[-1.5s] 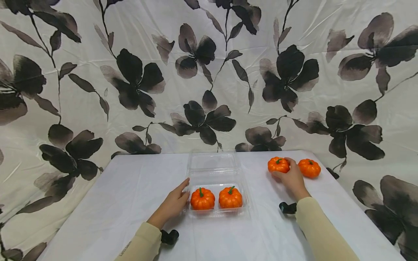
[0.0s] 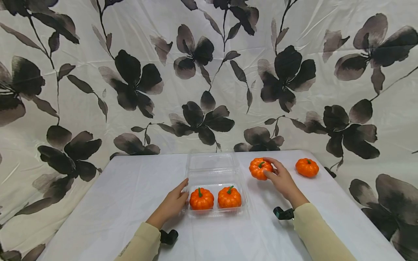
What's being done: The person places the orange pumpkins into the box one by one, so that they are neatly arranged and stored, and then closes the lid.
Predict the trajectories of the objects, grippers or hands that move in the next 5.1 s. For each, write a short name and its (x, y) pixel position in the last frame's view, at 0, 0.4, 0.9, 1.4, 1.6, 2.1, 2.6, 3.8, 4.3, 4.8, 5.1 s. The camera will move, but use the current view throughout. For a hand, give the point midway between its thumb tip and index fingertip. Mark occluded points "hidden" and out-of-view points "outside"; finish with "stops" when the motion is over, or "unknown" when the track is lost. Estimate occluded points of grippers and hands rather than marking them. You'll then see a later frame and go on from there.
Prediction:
small orange pumpkin: (261, 169) (255, 169) (248, 169) (242, 172) (240, 173) (237, 172) (231, 173) (228, 177) stops
right hand: (257, 163) (251, 164) (244, 164) (238, 167) (235, 167) (232, 167) (225, 168) (221, 174) stops

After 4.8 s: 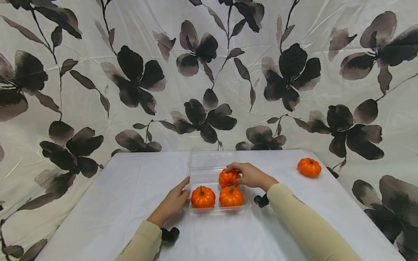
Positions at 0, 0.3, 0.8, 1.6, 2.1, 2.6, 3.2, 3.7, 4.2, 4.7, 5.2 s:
right hand: (224, 177) (224, 176) (228, 171) (246, 165) (261, 162) (277, 160) (298, 158) (310, 160) (308, 162) (302, 163) (302, 166)

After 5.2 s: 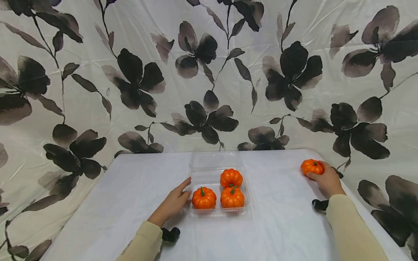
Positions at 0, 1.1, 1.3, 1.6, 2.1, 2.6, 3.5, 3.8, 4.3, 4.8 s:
small orange pumpkin: (312, 168) (299, 173) (296, 173) (291, 174) (280, 172) (275, 173) (268, 173) (265, 174) (258, 176) (252, 176)
right hand: (306, 166) (292, 170) (288, 171) (283, 171) (273, 170) (268, 171) (261, 171) (259, 171) (250, 171) (241, 171)

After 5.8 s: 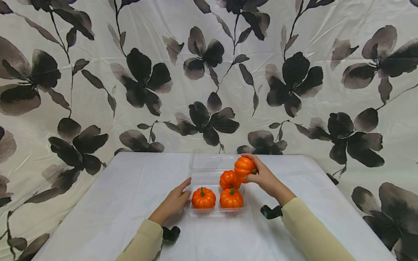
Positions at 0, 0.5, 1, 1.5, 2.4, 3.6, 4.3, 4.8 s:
small orange pumpkin: (245, 167) (237, 168) (232, 172) (228, 168) (215, 167) (207, 173) (205, 178) (204, 180)
right hand: (236, 165) (229, 165) (221, 166) (222, 162) (210, 161) (201, 169) (200, 175) (198, 176)

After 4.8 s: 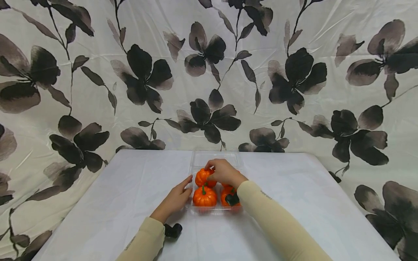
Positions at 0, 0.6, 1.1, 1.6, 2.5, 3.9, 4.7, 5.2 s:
small orange pumpkin: (206, 178) (209, 179) (212, 177) (215, 174) stops
clear plastic box with hinged lid: (218, 184) (218, 184) (218, 184) (218, 184) (218, 184) (220, 182) (220, 174) (219, 172)
left hand: (188, 180) (189, 180) (188, 179) (186, 171) (187, 163) (186, 162) (186, 156) (185, 147)
right hand: (200, 174) (202, 175) (203, 173) (212, 164) (234, 156) (236, 160) (237, 157) (238, 148)

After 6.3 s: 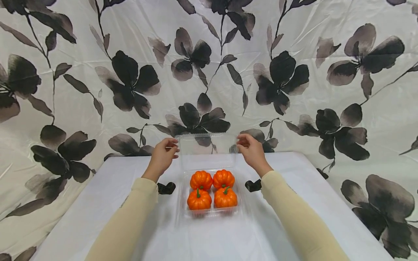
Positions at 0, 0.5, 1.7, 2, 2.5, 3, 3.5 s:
clear plastic box with hinged lid: (210, 175) (210, 173) (210, 180) (210, 182) stops
left hand: (172, 144) (173, 147) (171, 163) (171, 169) (169, 179) (172, 183) (173, 185)
right hand: (231, 142) (231, 144) (233, 160) (233, 168) (236, 177) stops

